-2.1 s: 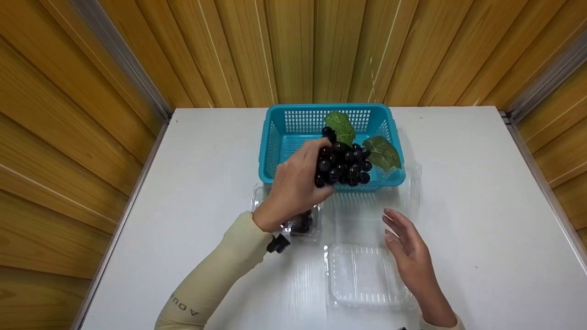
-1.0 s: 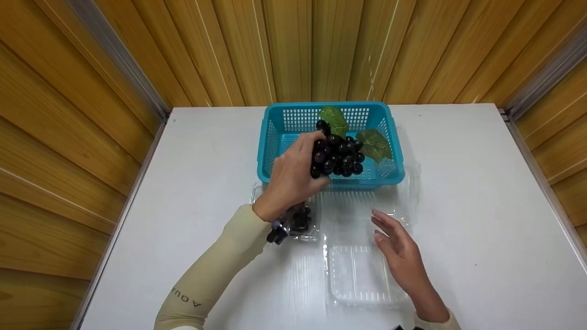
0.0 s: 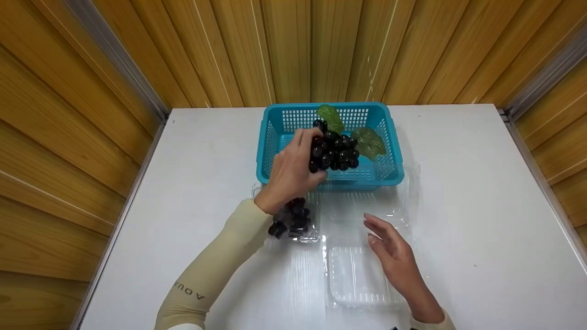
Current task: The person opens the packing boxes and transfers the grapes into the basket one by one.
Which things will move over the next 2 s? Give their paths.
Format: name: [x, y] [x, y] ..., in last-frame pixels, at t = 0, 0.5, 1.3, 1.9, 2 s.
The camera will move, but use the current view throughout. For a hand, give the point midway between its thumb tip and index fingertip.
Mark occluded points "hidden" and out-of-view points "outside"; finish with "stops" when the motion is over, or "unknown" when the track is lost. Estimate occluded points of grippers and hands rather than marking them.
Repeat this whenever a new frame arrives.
right hand: [373, 229] [370, 230] [365, 232] [361, 233] [360, 233]

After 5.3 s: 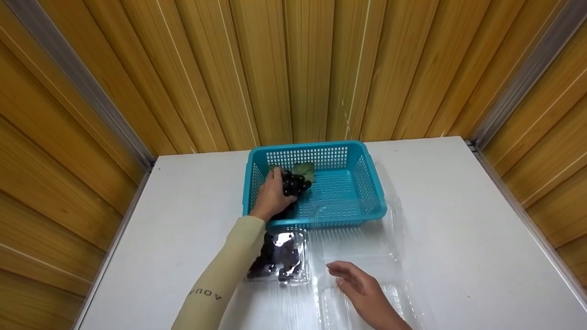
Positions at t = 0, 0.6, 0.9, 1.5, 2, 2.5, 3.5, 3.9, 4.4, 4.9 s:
left hand: [296, 187] [299, 192] [297, 191] [296, 194] [294, 204] [293, 221] [292, 255] [292, 257] [287, 260] [286, 262]
right hand: [337, 274] [337, 273] [336, 273] [333, 272] [334, 271] [331, 271] [324, 279] [322, 279] [318, 281] [316, 279]

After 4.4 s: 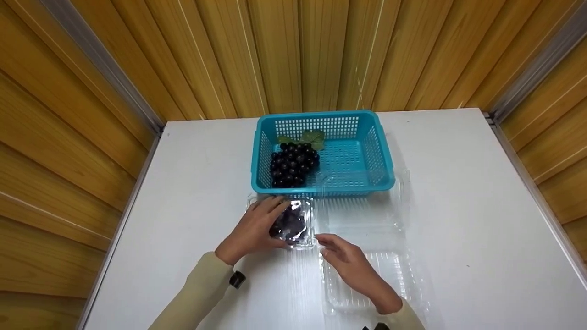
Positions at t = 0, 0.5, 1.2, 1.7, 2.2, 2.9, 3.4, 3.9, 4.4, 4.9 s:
large clear plastic clamshell box: [365, 246] [365, 246] [365, 246] [365, 246] [365, 246] [365, 246] [368, 247] [377, 251] stops
right hand: [323, 247] [321, 245] [317, 248] [313, 242] [310, 238] [306, 238] [305, 238] [305, 235] [309, 233] unknown

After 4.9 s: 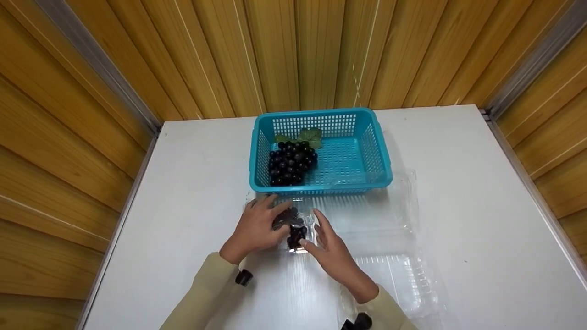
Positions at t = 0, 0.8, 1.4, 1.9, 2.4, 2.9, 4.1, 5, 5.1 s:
dark purple grape bunch: [288, 228] [288, 228] [280, 236] [281, 242] [280, 242] [281, 251] [284, 264] stops
small clear plastic clamshell box: [282, 226] [282, 229] [281, 236] [281, 243] [281, 244] [282, 253] [285, 266] stops
left hand: [294, 215] [296, 210] [298, 201] [299, 190] [298, 184] [298, 186] [301, 191] [296, 214] [296, 219]

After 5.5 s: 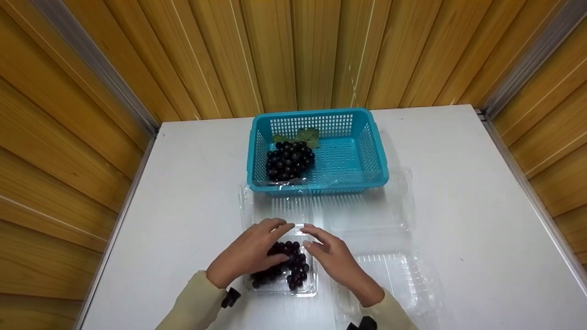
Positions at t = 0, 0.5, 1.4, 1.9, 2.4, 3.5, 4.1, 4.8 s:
dark purple grape bunch: [283, 263] [283, 263] [291, 264] [293, 266] [293, 266] [293, 253] [292, 230] [299, 211]
left hand: [296, 244] [297, 258] [300, 268] [300, 270] [300, 267] [298, 252] [292, 229] [301, 210]
right hand: [308, 239] [304, 241] [302, 243] [302, 244] [302, 245] [306, 239] [317, 231] [324, 223]

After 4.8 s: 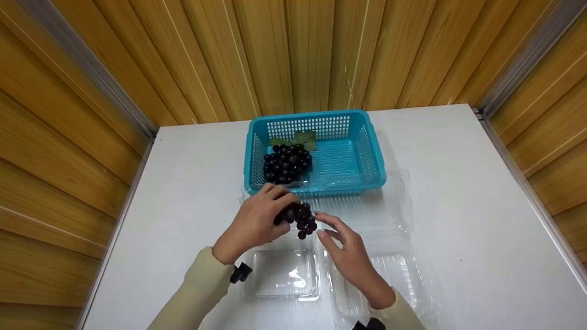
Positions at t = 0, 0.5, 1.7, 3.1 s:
dark purple grape bunch: [295, 215] [296, 205] [307, 174] [325, 144]
left hand: [298, 213] [302, 203] [314, 174] [331, 141]

